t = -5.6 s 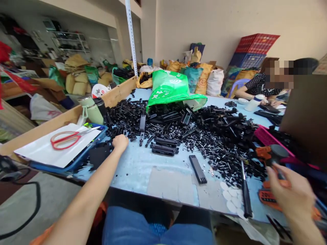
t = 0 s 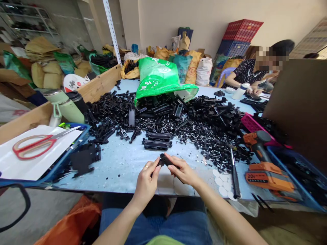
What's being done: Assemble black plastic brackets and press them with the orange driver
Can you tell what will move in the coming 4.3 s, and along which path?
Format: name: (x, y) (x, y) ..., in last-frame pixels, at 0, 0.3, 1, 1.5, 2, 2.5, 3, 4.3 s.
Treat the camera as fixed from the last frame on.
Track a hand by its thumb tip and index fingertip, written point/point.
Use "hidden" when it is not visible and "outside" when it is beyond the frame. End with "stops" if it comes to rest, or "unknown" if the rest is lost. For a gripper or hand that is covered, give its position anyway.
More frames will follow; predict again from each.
black slotted bracket body: (169, 162) (168, 162) (164, 159) (170, 174) (165, 168) (167, 173) (166, 171) (160, 168)
short black bracket arm: (159, 163) (159, 163) (158, 158) (157, 188) (155, 188) hidden hidden (153, 180)
forked black bracket arm: hidden hidden hidden (182, 119) (177, 165) (174, 179) (174, 174) (178, 174)
left hand: (159, 167)/(161, 157) (157, 168)/(162, 158) (157, 160)/(159, 150) (161, 170)/(168, 165) (165, 172)/(167, 167) (174, 188)/(170, 168) (173, 178)/(169, 165) (148, 163)/(146, 166)
right hand: (170, 168)/(165, 154) (170, 170)/(164, 155) (163, 167)/(163, 151) (180, 121)/(187, 119) (181, 167)/(181, 164) (179, 181)/(181, 178) (179, 175)/(182, 172) (178, 161)/(178, 161)

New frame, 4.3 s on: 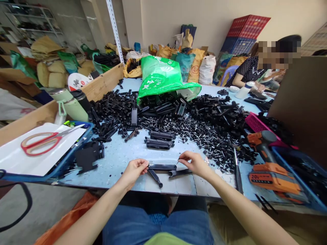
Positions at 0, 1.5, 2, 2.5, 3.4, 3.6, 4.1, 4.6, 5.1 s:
black slotted bracket body: (162, 167) (153, 169) (170, 169) (186, 205) (159, 151) stops
black slotted bracket body: hidden hidden hidden hidden (168, 146) (176, 175) (173, 169) (168, 165) (174, 176)
short black bracket arm: hidden hidden hidden hidden hidden hidden (159, 161) (161, 156) (159, 172)
forked black bracket arm: (180, 173) (192, 177) (180, 174) (202, 203) hidden hidden hidden hidden hidden
left hand: (150, 161)/(148, 164) (155, 174)/(153, 180) (167, 178)/(167, 165) (167, 210)/(185, 195) (136, 132)/(137, 132) (136, 136)/(135, 132) (161, 163)/(162, 154) (161, 162)/(162, 151) (165, 175)/(173, 167)
right hand: (180, 160)/(180, 160) (152, 171)/(148, 162) (180, 177)/(184, 170) (188, 179)/(173, 182) (164, 153)/(158, 144) (167, 181)/(160, 165) (171, 158)/(167, 150) (167, 168)/(165, 152) (192, 123)/(194, 117)

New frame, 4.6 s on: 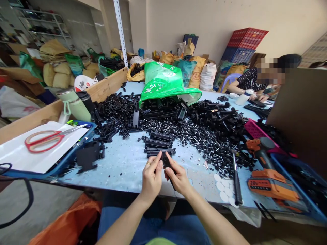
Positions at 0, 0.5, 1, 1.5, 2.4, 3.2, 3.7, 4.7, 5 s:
black slotted bracket body: (168, 167) (173, 179) (164, 172) (168, 173) (168, 175) (164, 174) (165, 174) (187, 211) (162, 165)
short black bracket arm: (161, 158) (159, 173) (156, 189) hidden hidden (157, 185) (157, 186) hidden hidden
forked black bracket arm: hidden hidden (194, 127) (175, 186) (174, 180) (188, 179) (181, 180) (199, 213) hidden
left hand: (161, 163)/(163, 153) (164, 177)/(173, 169) (160, 165)/(159, 151) (173, 166)/(172, 160) (172, 178)/(170, 166) (148, 169)/(148, 170) (151, 175)/(155, 168) (173, 216)/(185, 189) (165, 173)/(167, 165)
right hand: (167, 170)/(166, 154) (192, 126)/(194, 121) (201, 132)/(197, 130) (183, 189)/(184, 183) (180, 183)/(183, 179) (186, 147)/(185, 147) (181, 169)/(180, 171) (175, 164)/(174, 162) (178, 121)/(179, 120)

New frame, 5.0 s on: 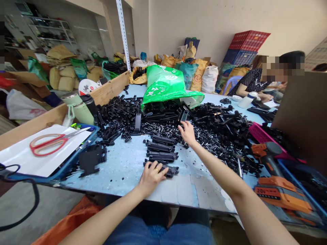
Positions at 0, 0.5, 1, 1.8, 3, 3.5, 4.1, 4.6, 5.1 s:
black slotted bracket body: (184, 117) (184, 117) (187, 170) (179, 184) (170, 183) (167, 180) (168, 183) (169, 187) (173, 186)
short black bracket arm: hidden hidden (169, 183) (163, 177) hidden hidden hidden hidden (168, 197)
forked black bracket arm: hidden hidden hidden hidden hidden (187, 174) (177, 192) (180, 191) (199, 194)
left hand: (167, 178)/(170, 170) (130, 134)/(124, 134) (167, 185)/(170, 181) (165, 178)/(168, 168) (164, 183)/(174, 177) (169, 182)/(172, 176) (175, 195)/(173, 178) (182, 197)/(178, 181) (193, 147)/(193, 146)
right hand: (180, 125)/(181, 123) (185, 122)/(185, 121) (182, 174)/(181, 162) (177, 178)/(170, 166) unknown

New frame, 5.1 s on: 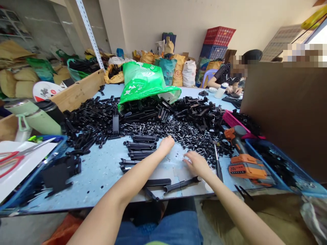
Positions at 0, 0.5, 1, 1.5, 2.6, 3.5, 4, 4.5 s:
orange cordless driver: (243, 155) (243, 155) (243, 155) (243, 155) (243, 155) (243, 155) (228, 150) (199, 139)
black slotted bracket body: (157, 182) (157, 182) (155, 183) (155, 183) (169, 218) (142, 180) (137, 184) (137, 184)
forked black bracket arm: (181, 184) (181, 184) (173, 188) (169, 189) hidden hidden hidden hidden
left hand: (174, 142)/(173, 141) (134, 180)/(137, 175) (138, 184)/(142, 179) (138, 182)/(141, 177) (156, 201)/(154, 205) (151, 170)/(141, 156) (153, 145)/(147, 138) (158, 154)/(149, 142)
right hand: (185, 162)/(184, 160) (180, 161)/(178, 160) (173, 179)/(172, 180) (171, 181)/(171, 185) (182, 204)/(182, 204) unknown

